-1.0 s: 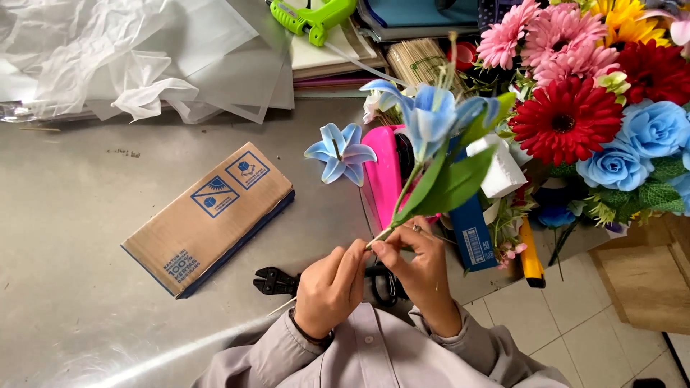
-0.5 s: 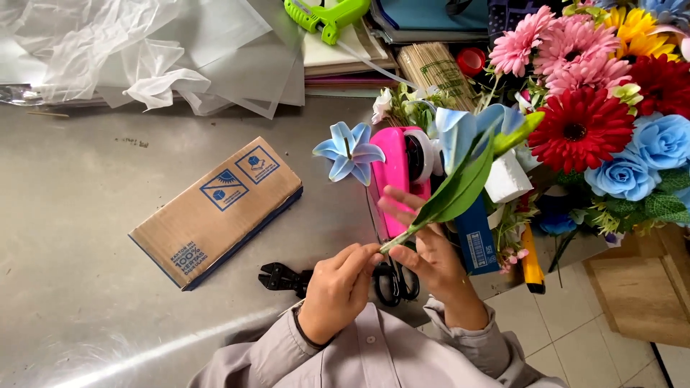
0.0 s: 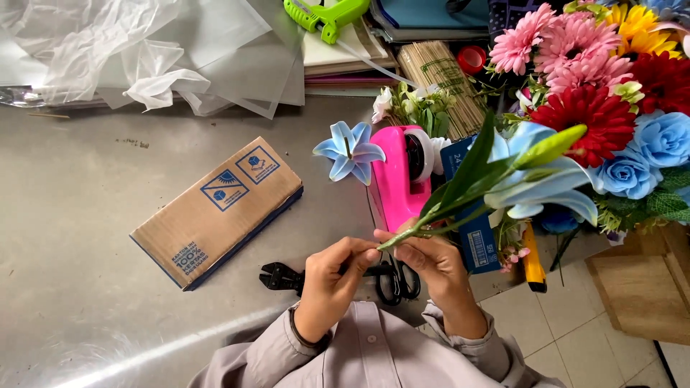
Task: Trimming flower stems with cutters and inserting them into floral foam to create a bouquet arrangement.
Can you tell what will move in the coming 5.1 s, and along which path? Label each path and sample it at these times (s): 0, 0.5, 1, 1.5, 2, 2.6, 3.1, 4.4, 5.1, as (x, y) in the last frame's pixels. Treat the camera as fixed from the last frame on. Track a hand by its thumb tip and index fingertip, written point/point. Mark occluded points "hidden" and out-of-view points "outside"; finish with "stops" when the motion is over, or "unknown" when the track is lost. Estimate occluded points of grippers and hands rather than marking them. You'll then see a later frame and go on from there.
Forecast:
large blue lily with leaves and bud: (507, 181) (457, 154) (458, 140) (521, 183) (459, 140) (555, 207) (508, 163) (221, 265) outside
black cutters with green handles: (296, 280) (296, 280) (296, 280) (296, 280) (296, 280) (296, 280) (296, 280) (296, 280) (312, 281)
left hand: (375, 254)/(377, 255) (385, 266)/(390, 269) (375, 262)/(379, 263) (377, 260)/(375, 263) (385, 263)/(382, 264) (381, 269)/(381, 270) (379, 269)/(384, 278) (269, 255)/(272, 236) (148, 276)/(129, 276)
right hand: (400, 249)/(381, 234) (397, 258)/(380, 249) (394, 254)/(381, 236) (393, 254)/(382, 241) (395, 254)/(388, 249) (400, 261)/(391, 248) (391, 264)/(401, 264) (323, 269)/(347, 215) (339, 314)/(344, 257)

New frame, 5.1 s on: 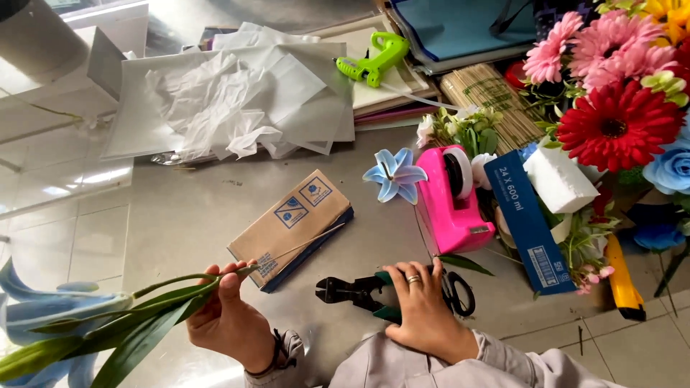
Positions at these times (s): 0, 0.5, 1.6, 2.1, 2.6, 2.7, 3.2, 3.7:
large blue lily with leaves and bud: (81, 321) (129, 315) (169, 297) (197, 293) (209, 259) (217, 244) (329, 275) (473, 196)
small blue lily: (394, 176) (394, 176) (394, 176) (394, 176) (406, 165) (445, 157) (489, 150) (489, 150)
black cutters with green handles: (364, 293) (388, 286) (392, 287) (381, 288) stops
left hand: (230, 270)/(219, 270) (265, 284)/(254, 283) (270, 300)/(266, 282) (295, 302)/(286, 303) (274, 299)/(259, 294) (275, 293)/(265, 292) (320, 293)/(320, 283) (331, 246)/(295, 179)
right hand: (388, 324)/(389, 269) (413, 319)/(416, 257) (413, 321)/(416, 265) (401, 291)/(403, 243) (448, 177)/(449, 169) (493, 165)/(493, 162) (363, 306)/(357, 276) (415, 256)/(413, 236)

